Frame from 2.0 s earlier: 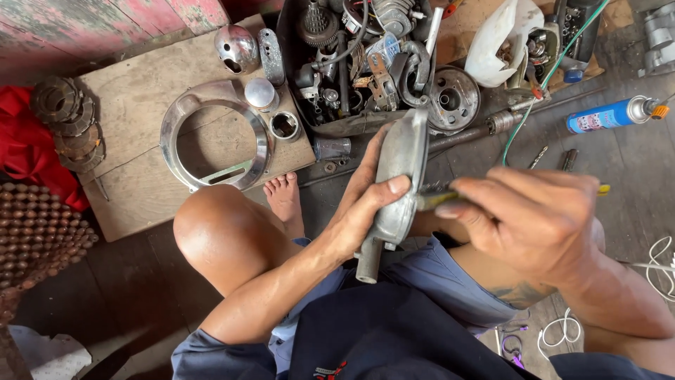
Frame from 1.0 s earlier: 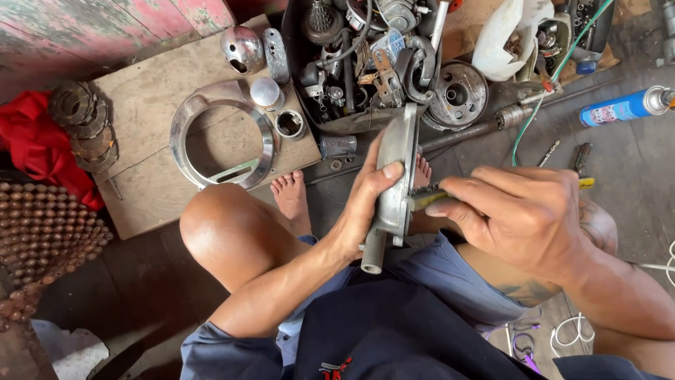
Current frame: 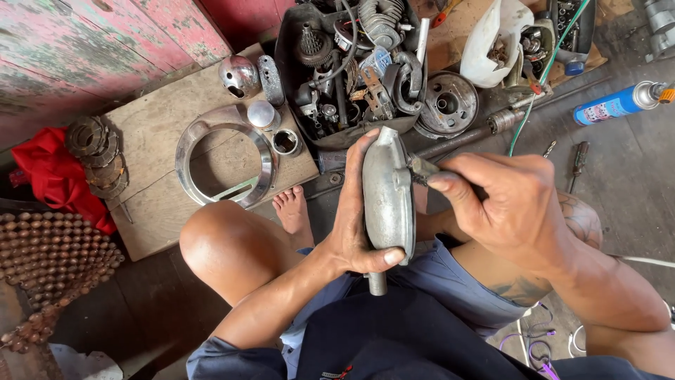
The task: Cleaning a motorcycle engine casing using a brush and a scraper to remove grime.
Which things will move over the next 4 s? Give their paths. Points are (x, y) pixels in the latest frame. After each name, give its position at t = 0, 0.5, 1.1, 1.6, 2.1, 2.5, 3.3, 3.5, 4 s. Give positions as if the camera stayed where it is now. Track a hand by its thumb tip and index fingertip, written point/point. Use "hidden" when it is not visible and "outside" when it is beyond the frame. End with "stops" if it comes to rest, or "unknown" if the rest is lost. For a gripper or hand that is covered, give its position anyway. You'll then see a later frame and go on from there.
grey metal engine casing cover: (388, 198) (401, 236) (396, 234) (402, 230) (393, 218) (389, 206) (390, 203) (374, 195) (377, 197)
yellow-handled wire brush: (469, 188) (478, 188) (484, 226) (483, 187) (481, 205) (480, 208) (478, 199) (452, 228) (461, 212)
left hand: (398, 255)/(375, 136) (401, 312)/(396, 171) (395, 308)/(393, 167) (402, 305)/(402, 167) (392, 283)/(389, 153) (393, 261)/(385, 140) (394, 266)/(384, 138) (365, 234)/(363, 128) (369, 220)/(386, 136)
right hand: (436, 178)/(454, 189) (448, 186)/(445, 184) (446, 252)/(448, 217) (445, 189)/(456, 179) (437, 227)/(450, 198) (426, 238)/(445, 210) (430, 212)/(450, 197) (397, 262)/(420, 237) (394, 245)/(429, 220)

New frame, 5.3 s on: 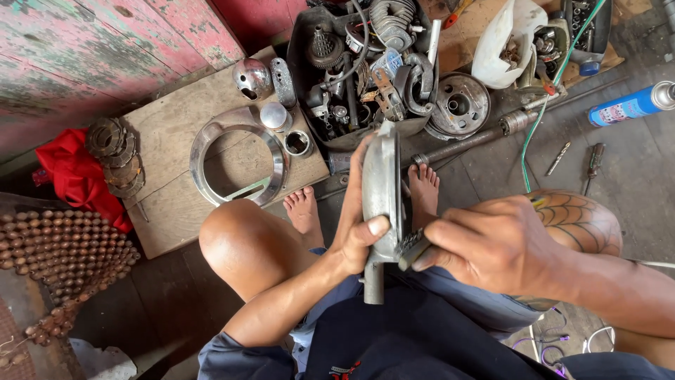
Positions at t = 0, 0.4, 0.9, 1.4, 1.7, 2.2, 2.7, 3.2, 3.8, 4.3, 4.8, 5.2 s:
grey metal engine casing cover: (382, 193) (377, 191) (395, 207) (418, 240) (387, 247) (430, 229) (405, 231) (408, 205) (399, 187) (392, 167) (418, 175) (435, 191)
yellow-handled wire brush: (462, 232) (453, 239) (467, 192) (500, 141) (445, 199) (453, 160) (506, 174) (490, 231) (487, 221) (465, 198) (497, 170) (501, 178)
left hand: (380, 222)/(378, 134) (363, 212)/(377, 134) (397, 246)/(397, 142) (419, 318)/(408, 163) (407, 226)/(336, 207) (468, 320)/(422, 174) (437, 293)/(398, 186) (434, 278)/(404, 154) (434, 250)/(382, 135) (446, 220)/(354, 124) (447, 241)/(361, 110) (429, 221)/(422, 199)
right hand: (413, 259)/(440, 243) (400, 272)/(432, 248) (431, 192)/(447, 202) (466, 124)/(480, 158) (389, 214)/(405, 199) (432, 158)/(416, 156) (497, 174)/(489, 190) (453, 244)/(469, 234) (442, 233)/(472, 229) (448, 263)/(430, 181) (453, 189)/(455, 167) (463, 215)/(461, 152)

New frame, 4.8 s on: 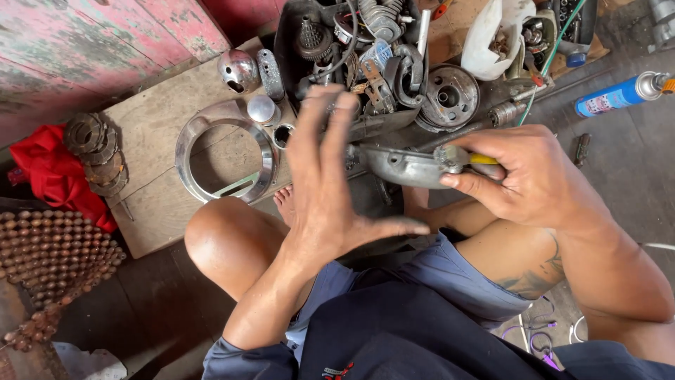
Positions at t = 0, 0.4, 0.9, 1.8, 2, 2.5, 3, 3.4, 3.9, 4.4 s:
grey metal engine casing cover: (406, 167) (423, 183) (374, 139) (369, 140) (374, 141) (385, 150) (376, 146) (374, 142) (382, 143) (375, 142)
yellow-handled wire brush: (485, 160) (489, 169) (447, 180) (443, 193) (441, 186) (450, 193) (439, 199) (439, 203) (470, 188) (479, 177)
left hand: (436, 234)/(345, 100) (418, 213)/(410, 191) (389, 190)/(378, 148) (382, 192)/(378, 158) (391, 191)/(375, 154) (392, 199)/(389, 158) (389, 201)/(384, 160) (392, 199)/(380, 162) (397, 191)/(390, 162) (384, 195)/(382, 162)
right hand: (442, 181)/(443, 158) (452, 207)/(449, 143) (441, 182)/(422, 166) (416, 201)/(406, 194) (430, 188)/(415, 178) (425, 202)/(413, 189) (420, 197)/(416, 194) (418, 204)/(411, 193) (445, 195)/(437, 170) (471, 184)/(478, 152)

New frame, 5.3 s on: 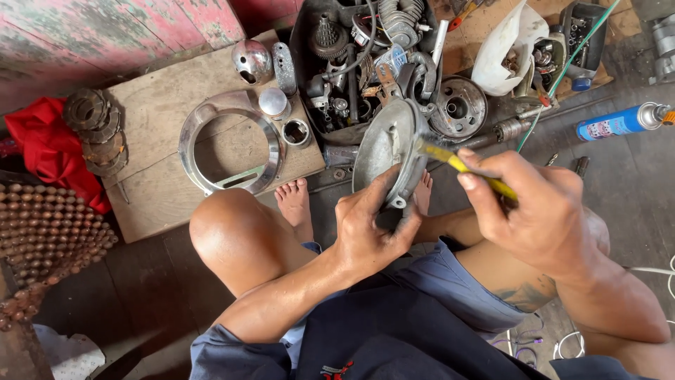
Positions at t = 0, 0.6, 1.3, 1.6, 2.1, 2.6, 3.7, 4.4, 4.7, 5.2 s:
yellow-handled wire brush: (477, 175) (467, 184) (454, 186) (452, 180) (455, 183) (445, 186) (446, 199) (449, 177) (434, 194) (435, 191)
left hand: (407, 200)/(405, 168) (405, 200)/(400, 170) (405, 196)/(395, 164) (404, 193)/(397, 163) (407, 197)/(400, 163) (406, 194)/(398, 162) (407, 192)/(396, 160) (406, 191)/(399, 161) (404, 190)/(390, 158) (404, 186)/(391, 157)
right hand: (467, 175)/(476, 169) (453, 196)/(463, 189) (452, 192)/(452, 182) (443, 196)/(447, 184) (454, 192)/(459, 187) (440, 199)/(445, 188) (441, 208)/(438, 194) (441, 188)/(454, 188) (431, 207)/(433, 198) (433, 204)/(438, 193)

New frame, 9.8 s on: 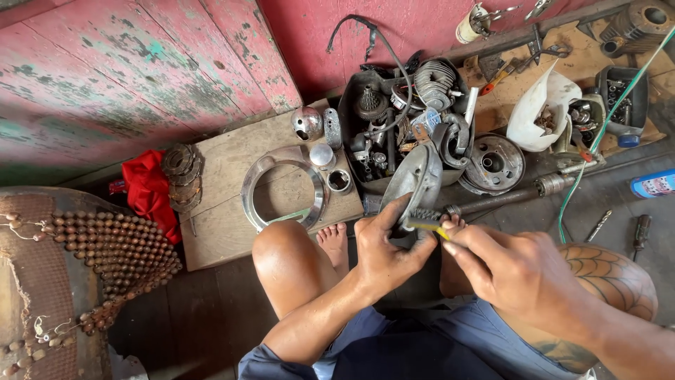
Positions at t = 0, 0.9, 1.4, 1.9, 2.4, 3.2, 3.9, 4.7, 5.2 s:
grey metal engine casing cover: (412, 185) (416, 185) (412, 182) (414, 184) (461, 224) (437, 198) (420, 183) (422, 188) (417, 188)
yellow-handled wire brush: (454, 239) (463, 228) (486, 216) (482, 221) (527, 190) (537, 200) (490, 239) (480, 237) (478, 229)
left hand: (423, 225)/(419, 198) (425, 224)/(418, 202) (423, 222)/(419, 199) (424, 223)/(422, 200) (444, 272)/(432, 243) (447, 242)/(458, 213) (432, 222)/(442, 202) (436, 223)/(435, 213) (432, 221)/(430, 213)
right hand: (454, 251)/(453, 239) (459, 240)/(462, 231) (482, 226)/(487, 220) (473, 230)/(477, 222) (502, 210)/(487, 157) (524, 216)/(533, 175) (488, 244)/(496, 245) (469, 247)/(484, 250) (473, 236)/(483, 235)

